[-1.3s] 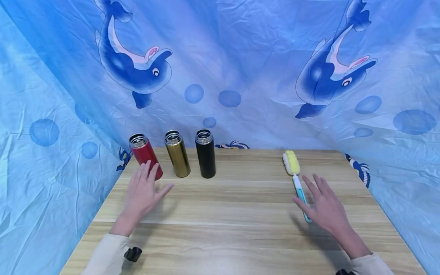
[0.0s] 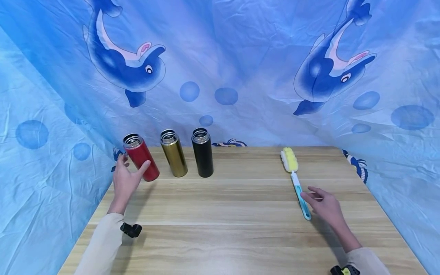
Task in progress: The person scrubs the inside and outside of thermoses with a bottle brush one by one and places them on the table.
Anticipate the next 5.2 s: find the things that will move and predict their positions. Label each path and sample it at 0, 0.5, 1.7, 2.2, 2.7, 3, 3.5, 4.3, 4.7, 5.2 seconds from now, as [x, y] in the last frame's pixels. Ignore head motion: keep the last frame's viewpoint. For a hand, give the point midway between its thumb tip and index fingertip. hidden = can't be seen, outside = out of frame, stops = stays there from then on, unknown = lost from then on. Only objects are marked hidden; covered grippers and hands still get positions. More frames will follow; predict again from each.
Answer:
red thermos: [141, 157] [141, 157] [141, 156] [140, 158] [137, 160] [137, 163] [143, 167] [163, 172] [171, 174] [180, 175]
bottle brush with yellow sponge and teal handle: [296, 180] [296, 180] [294, 181] [298, 176] [297, 169] [301, 165] [305, 160] [307, 159] [308, 157] [308, 150]
left hand: [129, 157] [130, 155] [133, 155] [132, 157] [129, 160] [130, 163] [137, 167] [157, 172] [166, 174] [175, 175]
right hand: [304, 192] [300, 198] [304, 200] [310, 193] [317, 185] [322, 180] [332, 172] [337, 159] [339, 153] [339, 142]

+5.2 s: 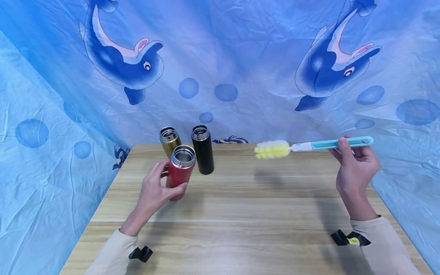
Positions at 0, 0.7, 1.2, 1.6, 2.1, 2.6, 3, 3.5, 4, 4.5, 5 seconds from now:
red thermos: [179, 173] [195, 173] [201, 174] [205, 176] [208, 177] [207, 177] [208, 177] [210, 177] [212, 177] stops
bottle brush with yellow sponge and teal handle: [309, 147] [300, 137] [292, 132] [283, 130] [276, 131] [269, 136] [267, 136] [266, 138] [262, 141] [255, 146] [252, 148]
left hand: [174, 173] [190, 175] [196, 176] [201, 177] [203, 178] [203, 178] [204, 179] [206, 179] stops
right hand: [342, 139] [338, 121] [330, 113] [322, 109] [311, 109] [302, 112] [300, 113] [296, 115] [290, 118] [280, 124] [275, 127]

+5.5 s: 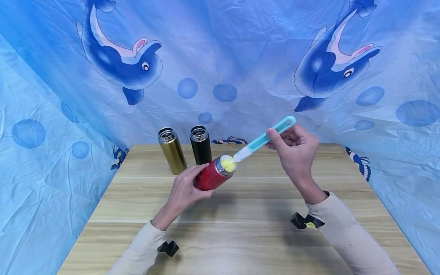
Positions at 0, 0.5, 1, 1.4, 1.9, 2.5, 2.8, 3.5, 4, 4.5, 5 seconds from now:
bottle brush with yellow sponge and teal handle: [246, 151] [242, 155] [234, 161] [231, 163] [225, 165] [226, 165] [229, 164] [233, 159] [234, 157] [232, 158] [227, 164]
right hand: [269, 131] [263, 135] [251, 143] [246, 147] [237, 151] [238, 150] [242, 148] [249, 140] [251, 137] [249, 138] [241, 147]

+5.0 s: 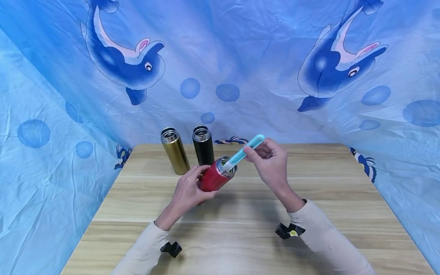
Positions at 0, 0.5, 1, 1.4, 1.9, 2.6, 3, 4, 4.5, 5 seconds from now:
red thermos: [215, 176] [215, 176] [214, 177] [213, 176] [211, 177] [210, 177] [210, 177] [208, 176] stops
bottle brush with yellow sponge and teal handle: [229, 164] [229, 166] [229, 167] [231, 163] [235, 159] [239, 157] [240, 155] [249, 151] [254, 150] [256, 149]
left hand: [210, 180] [209, 179] [209, 180] [207, 180] [206, 180] [204, 181] [206, 181] [204, 180] stops
right hand: [243, 148] [242, 151] [242, 151] [249, 146] [255, 140] [262, 137] [265, 133] [277, 130] [285, 129] [287, 130]

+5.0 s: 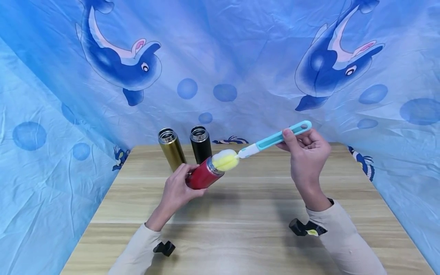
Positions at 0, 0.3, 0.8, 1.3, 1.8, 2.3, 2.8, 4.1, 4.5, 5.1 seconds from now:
bottle brush with yellow sponge and teal handle: [253, 149] [253, 150] [253, 150] [255, 151] [258, 149] [263, 149] [272, 147] [262, 154] [260, 151] [259, 148]
right hand: [284, 130] [286, 132] [286, 133] [289, 134] [293, 135] [300, 137] [309, 135] [297, 140] [296, 137] [294, 135]

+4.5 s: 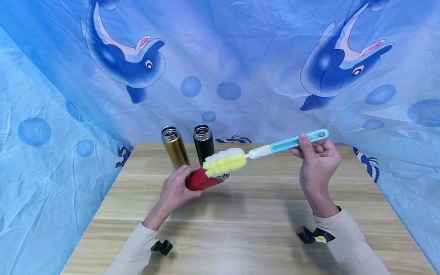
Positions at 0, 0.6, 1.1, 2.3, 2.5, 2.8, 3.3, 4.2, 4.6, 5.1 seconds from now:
bottle brush with yellow sponge and teal handle: [265, 150] [263, 147] [266, 147] [271, 153] [272, 154] [274, 156] [275, 159] [270, 161] [269, 160] [273, 160]
right hand: [302, 137] [300, 135] [301, 137] [305, 143] [305, 144] [306, 145] [308, 146] [306, 147] [306, 147] [311, 147]

